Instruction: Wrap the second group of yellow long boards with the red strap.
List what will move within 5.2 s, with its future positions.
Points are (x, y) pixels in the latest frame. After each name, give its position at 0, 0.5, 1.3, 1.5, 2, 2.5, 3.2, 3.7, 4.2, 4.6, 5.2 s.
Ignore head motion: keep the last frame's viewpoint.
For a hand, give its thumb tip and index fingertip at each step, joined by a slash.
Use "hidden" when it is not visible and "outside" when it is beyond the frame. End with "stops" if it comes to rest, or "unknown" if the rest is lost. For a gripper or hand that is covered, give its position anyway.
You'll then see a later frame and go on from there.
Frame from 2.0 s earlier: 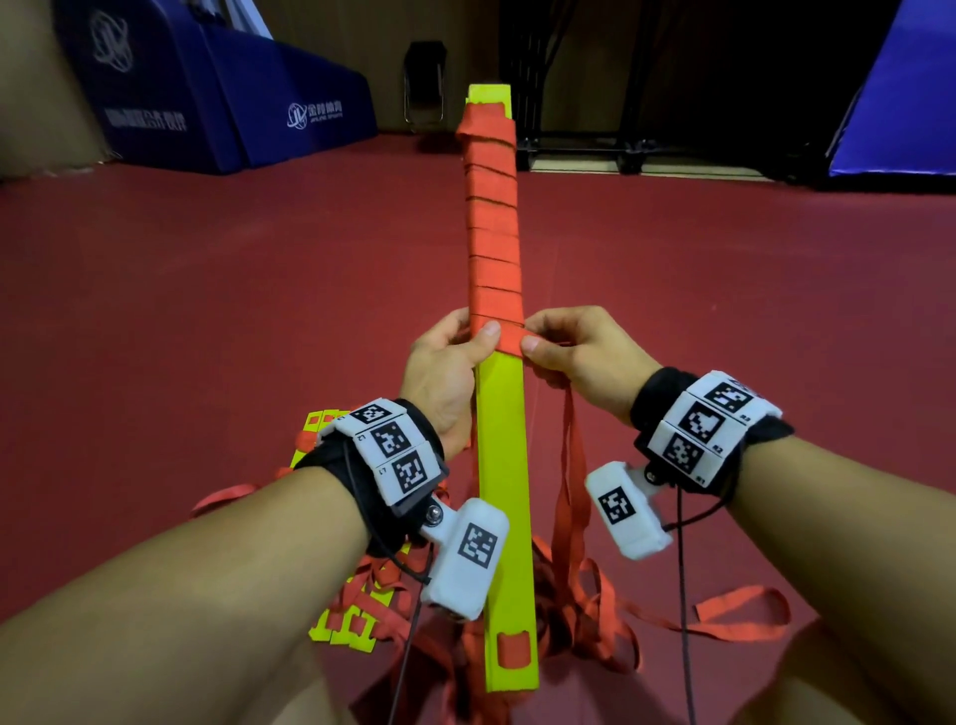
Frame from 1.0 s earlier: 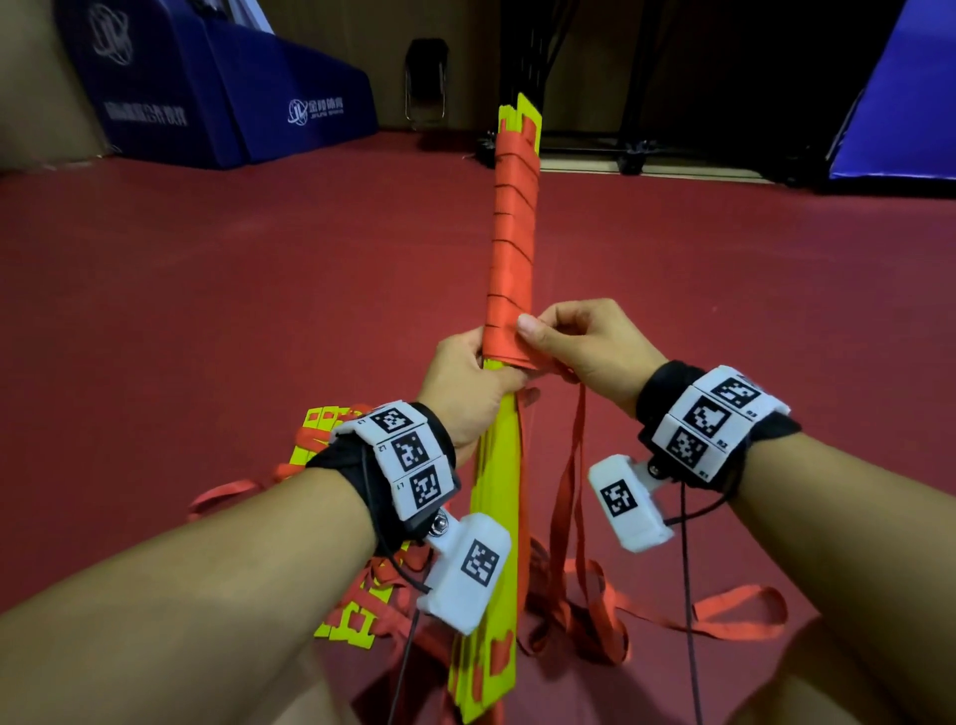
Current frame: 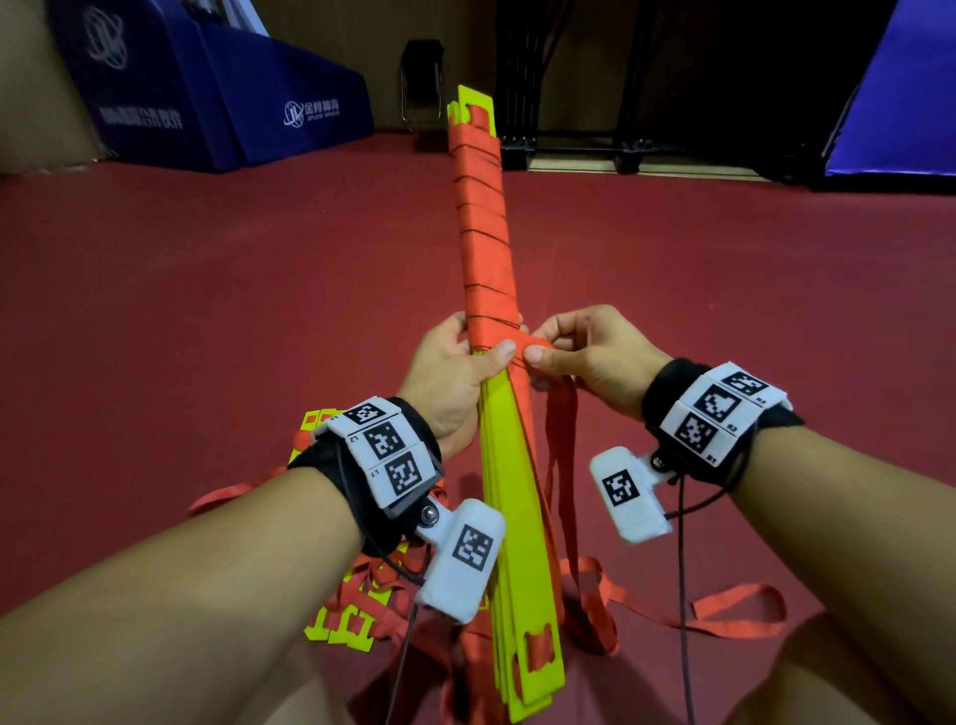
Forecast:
bundle of long yellow boards: (497, 374) (495, 373) (499, 368) (509, 370) (518, 370) (517, 364) (509, 372) (508, 372) (502, 367) stops
left hand: (512, 352)/(512, 320) (510, 353)/(507, 322) (502, 333)/(477, 320) (542, 335)/(513, 315) (545, 375)/(532, 331) (509, 382)/(519, 346) (498, 375)/(514, 346) (499, 359)/(516, 344) (482, 367)/(508, 360) (493, 364)/(515, 352) (522, 371)/(531, 359)
right hand: (525, 358)/(533, 359) (524, 344)/(540, 374) (517, 332)/(527, 347) (519, 324)/(530, 339) (528, 331)/(537, 347) (527, 338)/(541, 357) (524, 341)/(557, 377) (531, 344)/(548, 378) (532, 355)/(529, 362) (517, 351)/(519, 355) (491, 378)/(523, 364)

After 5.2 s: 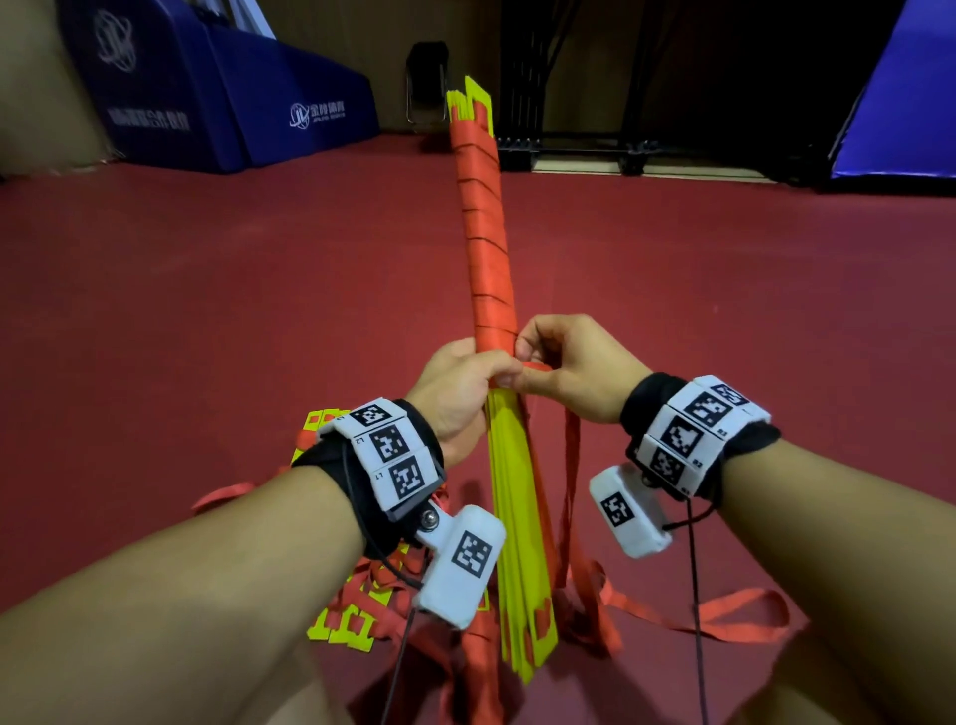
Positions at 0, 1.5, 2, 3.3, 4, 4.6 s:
bundle of long yellow boards: (500, 366) (486, 369) (483, 363) (494, 352) (507, 339) (515, 348)
red strap: (572, 448) (568, 448) (563, 450) (588, 438) (589, 424) (632, 475)
left hand: (522, 372)/(531, 360) (517, 354)/(497, 335) (512, 367)/(498, 329) (482, 341)/(485, 312) (499, 328)/(505, 311) (493, 339)/(522, 317)
right hand: (491, 379)/(523, 365) (515, 372)/(515, 377) (509, 364)/(525, 386) (513, 342)/(527, 364) (535, 359)/(521, 336) (548, 376)/(549, 385)

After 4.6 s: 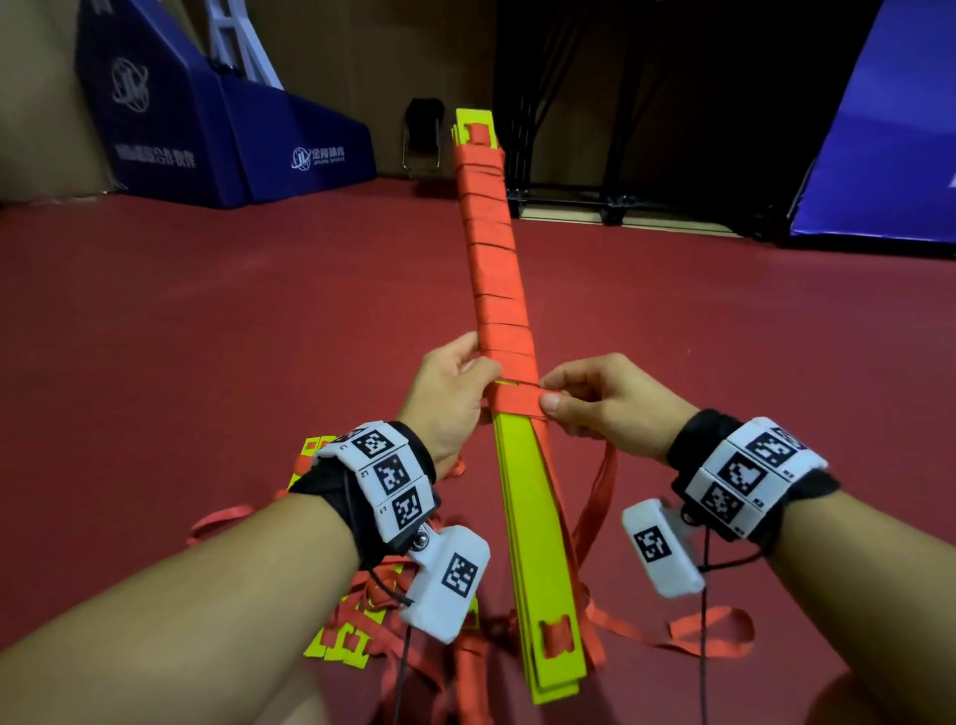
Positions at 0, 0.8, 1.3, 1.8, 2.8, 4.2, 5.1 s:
bundle of long yellow boards: (514, 377) (480, 383) (532, 373) (545, 373) (517, 369) (511, 378) (509, 368)
red strap: (605, 478) (535, 467) (579, 460) (597, 454) (559, 467) (571, 458) (585, 465)
left hand: (496, 369)/(519, 353) (468, 379)/(493, 361) (513, 359)/(528, 353) (545, 376)/(552, 357) (496, 373)/(499, 352) (522, 400)/(518, 368) (503, 400)/(502, 352)
right hand: (540, 399)/(540, 407) (476, 399)/(499, 398) (526, 380)/(553, 383) (548, 392)/(567, 376) (533, 378)/(539, 386) (520, 393)/(539, 388) (542, 392)/(552, 407)

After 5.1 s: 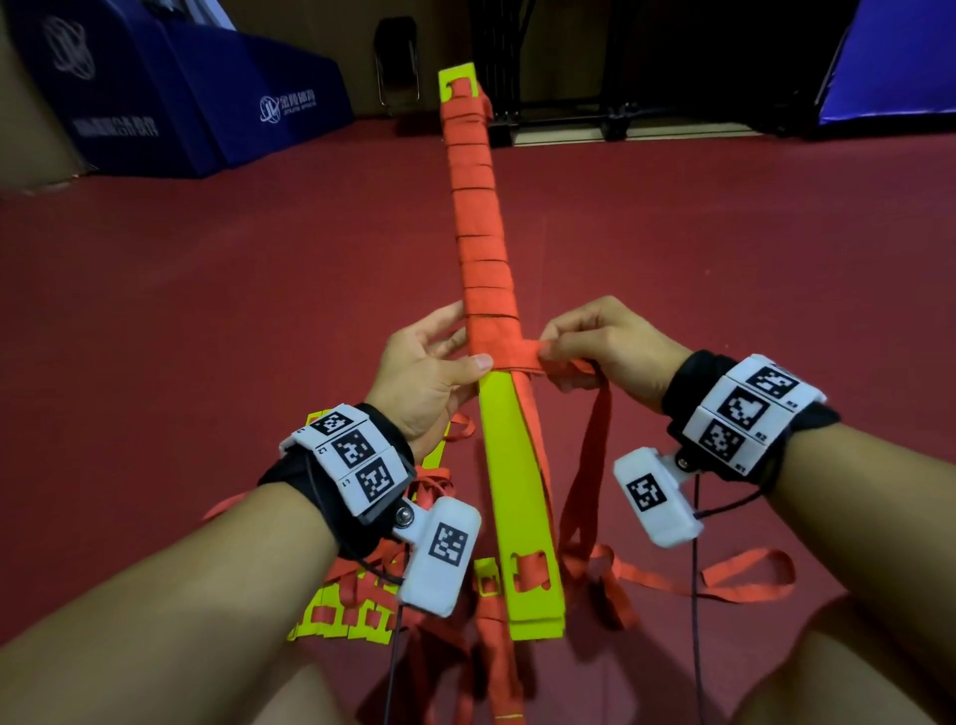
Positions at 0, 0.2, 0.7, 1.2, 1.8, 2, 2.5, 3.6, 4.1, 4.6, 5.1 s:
bundle of long yellow boards: (494, 329) (488, 332) (501, 330) (502, 334) (492, 336) (493, 333) (491, 338) (497, 320) (490, 327) (493, 332) (510, 378)
red strap: (596, 441) (596, 441) (575, 438) (581, 429) (581, 439) (591, 445) (579, 444) (584, 437) (585, 435) (566, 437) (574, 435)
left hand: (490, 369)/(485, 309) (487, 364)/(483, 308) (496, 353)/(509, 304) (505, 370)/(512, 320) (516, 378)/(511, 331) (508, 386)/(515, 337) (515, 392)/(516, 337) (505, 366)/(449, 279) (491, 331)/(479, 292) (512, 327)/(510, 339) (543, 347)/(532, 347)
right hand: (537, 355)/(550, 374) (525, 344)/(547, 372) (524, 336)/(524, 354) (515, 347)/(523, 346) (524, 367)/(532, 362) (526, 348)/(553, 393) (528, 380)/(552, 396) (527, 348)/(537, 332) (516, 337)/(508, 310) (497, 309)/(540, 356) (503, 306)/(516, 348)

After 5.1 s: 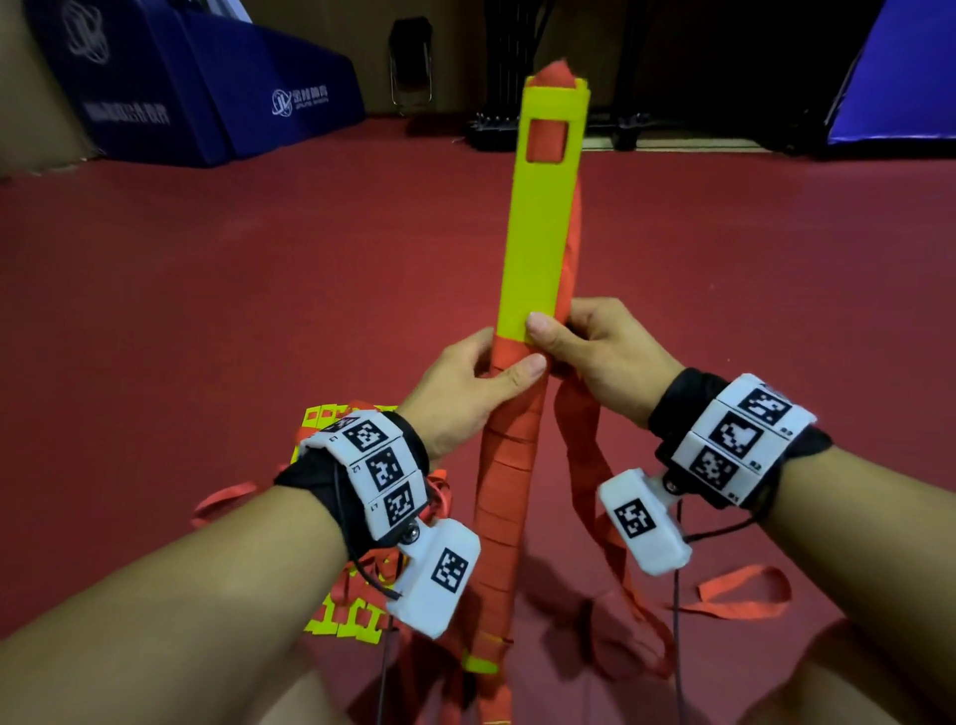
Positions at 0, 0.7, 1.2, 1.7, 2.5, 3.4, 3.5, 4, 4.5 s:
bundle of long yellow boards: (517, 381) (492, 387) (492, 389) (499, 387) (514, 387) (512, 409) (510, 404) (510, 394) (492, 391)
red strap: (580, 441) (540, 431) (547, 435) (621, 442) (602, 445) (590, 440) (592, 440) (599, 443) (573, 429)
left hand: (553, 351)/(540, 351) (522, 348)/(526, 346) (529, 357)/(528, 350) (531, 352)/(539, 342) (512, 347)/(552, 363) (561, 371)/(541, 376) (555, 369)/(550, 356) (487, 321)/(531, 343) (484, 319)/(519, 359)
right hand: (514, 308)/(524, 351) (516, 369)/(528, 362) (524, 369)/(537, 379) (551, 348)/(554, 375) (514, 313)/(554, 370) (507, 318)/(542, 366) (510, 314)/(536, 361) (514, 313)/(546, 359) (536, 357)/(524, 353)

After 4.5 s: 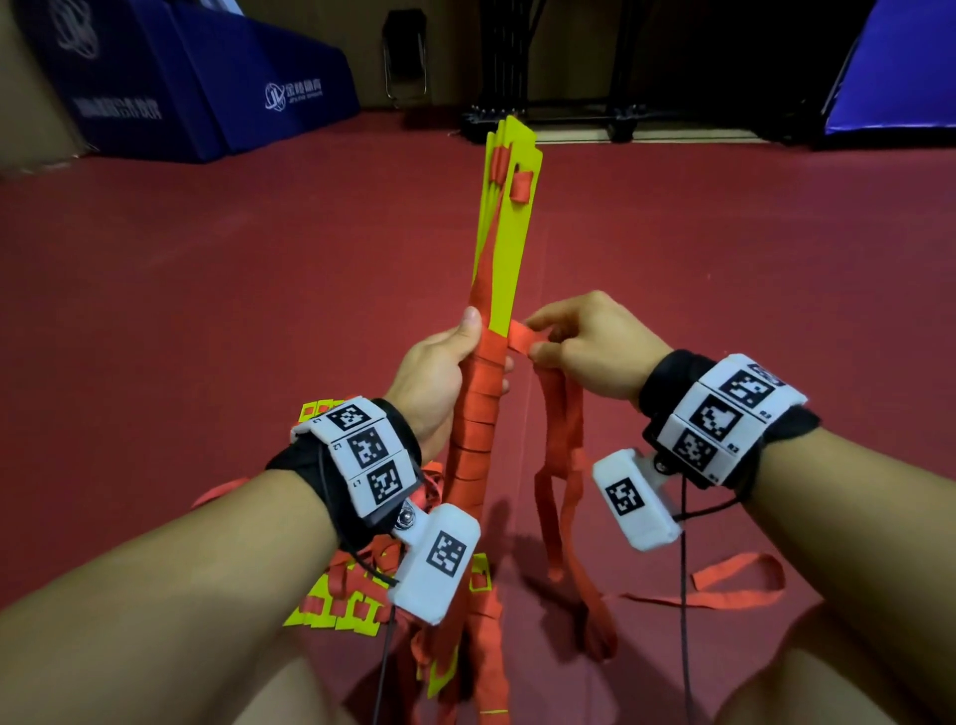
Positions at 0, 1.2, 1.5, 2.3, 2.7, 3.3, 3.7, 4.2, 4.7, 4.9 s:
bundle of long yellow boards: (484, 381) (491, 382) (491, 382) (494, 394) (486, 389) (479, 383) (490, 395) (504, 392) (510, 385) (518, 391)
red strap: (565, 419) (603, 429) (608, 429) (566, 424) (576, 423) (589, 430) (590, 431) (592, 429) (606, 427) (609, 426)
left hand: (474, 310)/(510, 349) (489, 311)/(523, 343) (490, 312)/(528, 335) (500, 324)/(529, 356) (488, 315)/(521, 347) (488, 321)/(516, 338) (527, 366)/(523, 350) (533, 349)/(528, 332) (512, 339)/(541, 335) (515, 344)/(533, 348)
right hand: (528, 348)/(515, 343) (515, 370)/(543, 330) (526, 317)/(541, 340) (547, 348)/(551, 359) (575, 357)/(532, 370) (498, 321)/(525, 357) (493, 325)/(517, 352) (505, 317)/(541, 361) (499, 305)/(548, 342) (505, 305)/(557, 341)

